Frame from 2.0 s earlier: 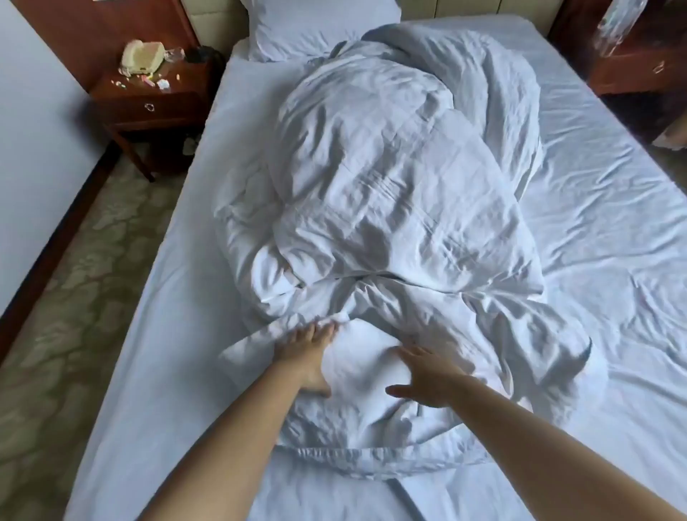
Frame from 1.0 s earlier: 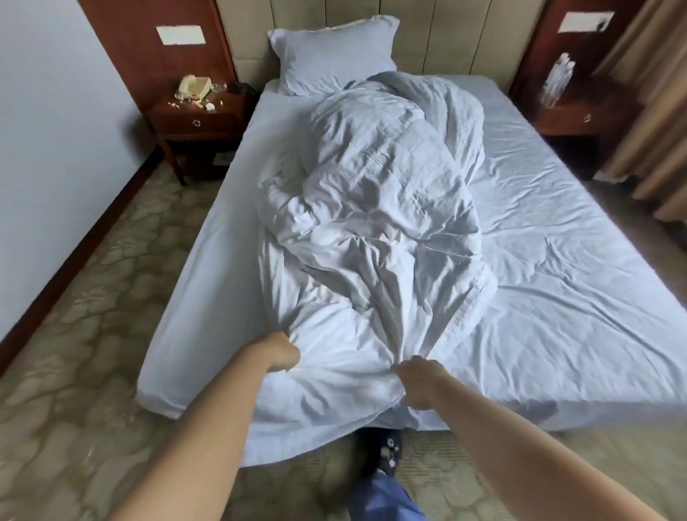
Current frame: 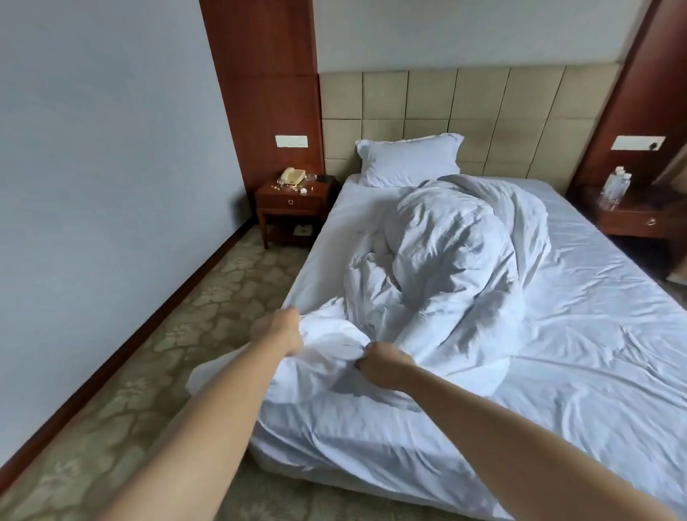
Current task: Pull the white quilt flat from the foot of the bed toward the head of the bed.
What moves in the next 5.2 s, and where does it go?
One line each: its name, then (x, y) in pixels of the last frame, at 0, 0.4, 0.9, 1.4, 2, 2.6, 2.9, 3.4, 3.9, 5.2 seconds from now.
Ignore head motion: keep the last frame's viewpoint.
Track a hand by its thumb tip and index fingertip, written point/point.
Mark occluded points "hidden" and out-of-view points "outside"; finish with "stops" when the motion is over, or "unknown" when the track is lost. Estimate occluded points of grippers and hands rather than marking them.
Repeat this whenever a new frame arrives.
white quilt: (440, 285) (337, 251) (404, 302) (404, 302) (404, 302) (404, 302) (404, 302) (419, 273) (433, 268) (516, 320)
left hand: (290, 336)/(291, 322) (188, 260)/(193, 234) (217, 356)/(237, 336) (304, 340)/(320, 324) (473, 334)/(479, 324) (513, 300)/(516, 297) (517, 294)/(517, 292) (519, 301)/(507, 292) (532, 284)/(522, 277) outside
right hand: (360, 358)/(366, 357) (233, 291)/(254, 286) (266, 383)/(286, 347) (345, 358)/(359, 326) (511, 343)/(511, 320) (546, 308)/(539, 293) (548, 294)/(532, 279) (524, 277)/(510, 271) (544, 262)/(541, 264) outside

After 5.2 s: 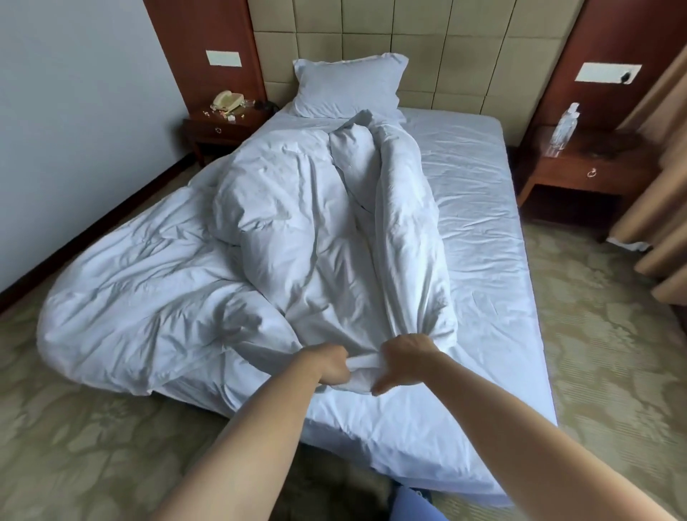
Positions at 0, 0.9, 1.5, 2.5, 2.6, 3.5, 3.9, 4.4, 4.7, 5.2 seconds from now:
white quilt: (284, 263) (295, 270) (304, 275) (319, 285) (322, 289) (306, 291) (313, 307) (317, 299) (311, 298) (304, 292)
left hand: (346, 372)/(343, 373) (380, 377)/(377, 368) (399, 382)/(389, 372) (427, 408)/(426, 395) (425, 411)/(425, 401) (428, 418)/(430, 401) (422, 452)/(433, 441) (432, 405)/(445, 395) (440, 361)/(424, 356) (407, 358)/(400, 354)
right hand: (372, 391)/(390, 362) (429, 387)/(431, 373) (457, 359)/(443, 345) (472, 375)/(477, 378) (477, 383)/(497, 380) (485, 403)/(478, 366) (481, 445)/(484, 430) (488, 402)/(521, 388) (441, 416)/(447, 418) (457, 360)/(441, 380)

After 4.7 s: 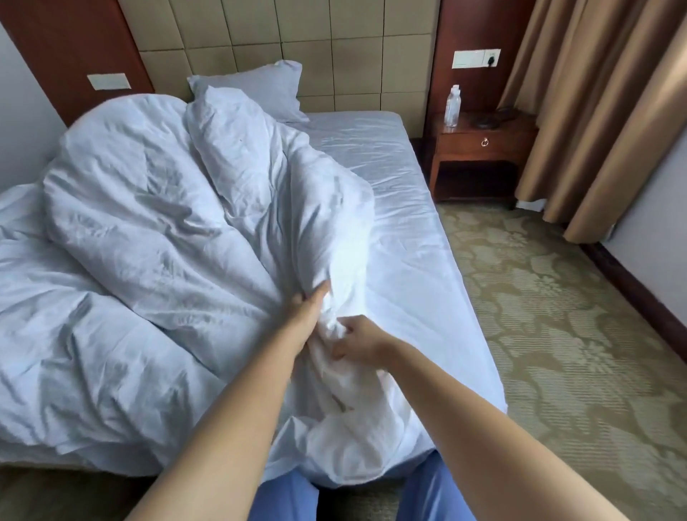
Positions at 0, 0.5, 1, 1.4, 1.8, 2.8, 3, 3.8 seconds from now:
white quilt: (193, 279) (197, 277) (204, 285) (230, 287) (237, 287) (277, 221) (301, 183) (293, 140)
left hand: (328, 287)/(315, 293) (293, 300)/(289, 303) (326, 269)/(331, 263) (409, 283)/(395, 271) (372, 285)/(330, 284) (428, 271)/(413, 274) (456, 254)/(435, 215) (449, 176)/(441, 182)
right hand: (332, 349)/(336, 345) (346, 279)/(336, 314) (390, 221)/(391, 236) (461, 221)/(453, 218) (383, 355)/(391, 370) (443, 251)/(442, 245) (490, 179)/(481, 184) (478, 120)/(481, 126)

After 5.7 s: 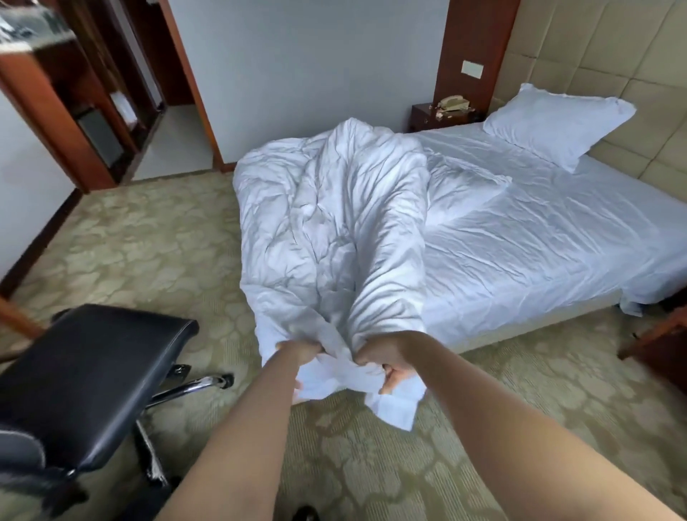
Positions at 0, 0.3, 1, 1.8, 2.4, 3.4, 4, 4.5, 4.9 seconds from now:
white quilt: (338, 242) (317, 230) (303, 221) (343, 252) (343, 252) (343, 252) (343, 247) (358, 250) (372, 252)
left hand: (327, 350)/(294, 350) (298, 290)/(317, 296) (293, 279)/(299, 286) (261, 313)/(268, 299) (340, 259)/(345, 247) (426, 201)/(408, 179) (418, 186)/(415, 183) (495, 200)/(488, 205) (505, 192)/(501, 191)
right hand: (353, 362)/(356, 366) (320, 331)/(315, 341) (337, 292)/(342, 286) (302, 313)/(312, 293) (372, 263)/(374, 245) (434, 190)/(427, 177) (445, 197)/(431, 177) (517, 187)/(511, 190) (552, 188)/(541, 194)

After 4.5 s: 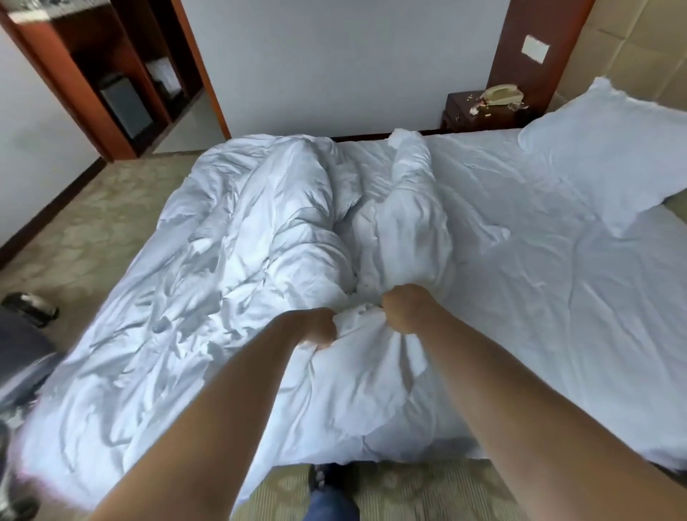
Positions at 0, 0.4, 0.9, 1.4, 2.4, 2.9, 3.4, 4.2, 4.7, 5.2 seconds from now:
white quilt: (263, 301) (278, 307) (283, 295) (273, 295) (302, 296) (302, 296) (302, 296) (432, 265) (442, 246) (581, 226)
left hand: (323, 336)/(328, 333) (358, 319)/(364, 310) (387, 319)/(386, 310) (355, 348)/(359, 341) (414, 342)/(431, 322) (503, 302)/(513, 286) (534, 281)/(529, 269) (511, 277)/(504, 258) (544, 248)/(552, 251) outside
right hand: (389, 311)/(389, 308) (434, 334)/(430, 330) (430, 297)/(451, 281) (424, 349)/(416, 341) (476, 375)/(476, 332) (565, 315)/(554, 281) (585, 278)/(566, 261) (537, 275)/(522, 258) (552, 230)/(560, 246) outside

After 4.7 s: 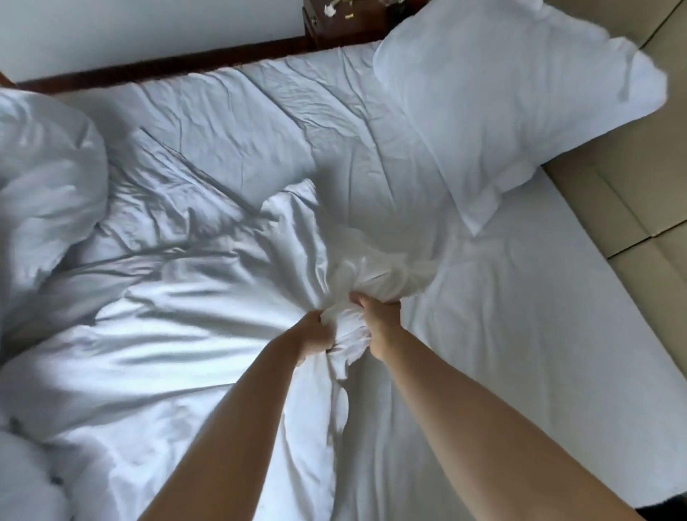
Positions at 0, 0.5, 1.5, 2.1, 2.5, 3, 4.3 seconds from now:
white quilt: (166, 344) (321, 460) (631, 415) outside (577, 399) (178, 299) (178, 299)
left hand: (325, 331)/(345, 326) (643, 323)/(616, 284) outside outside outside outside outside
right hand: (342, 292)/(371, 298) outside outside outside outside outside outside

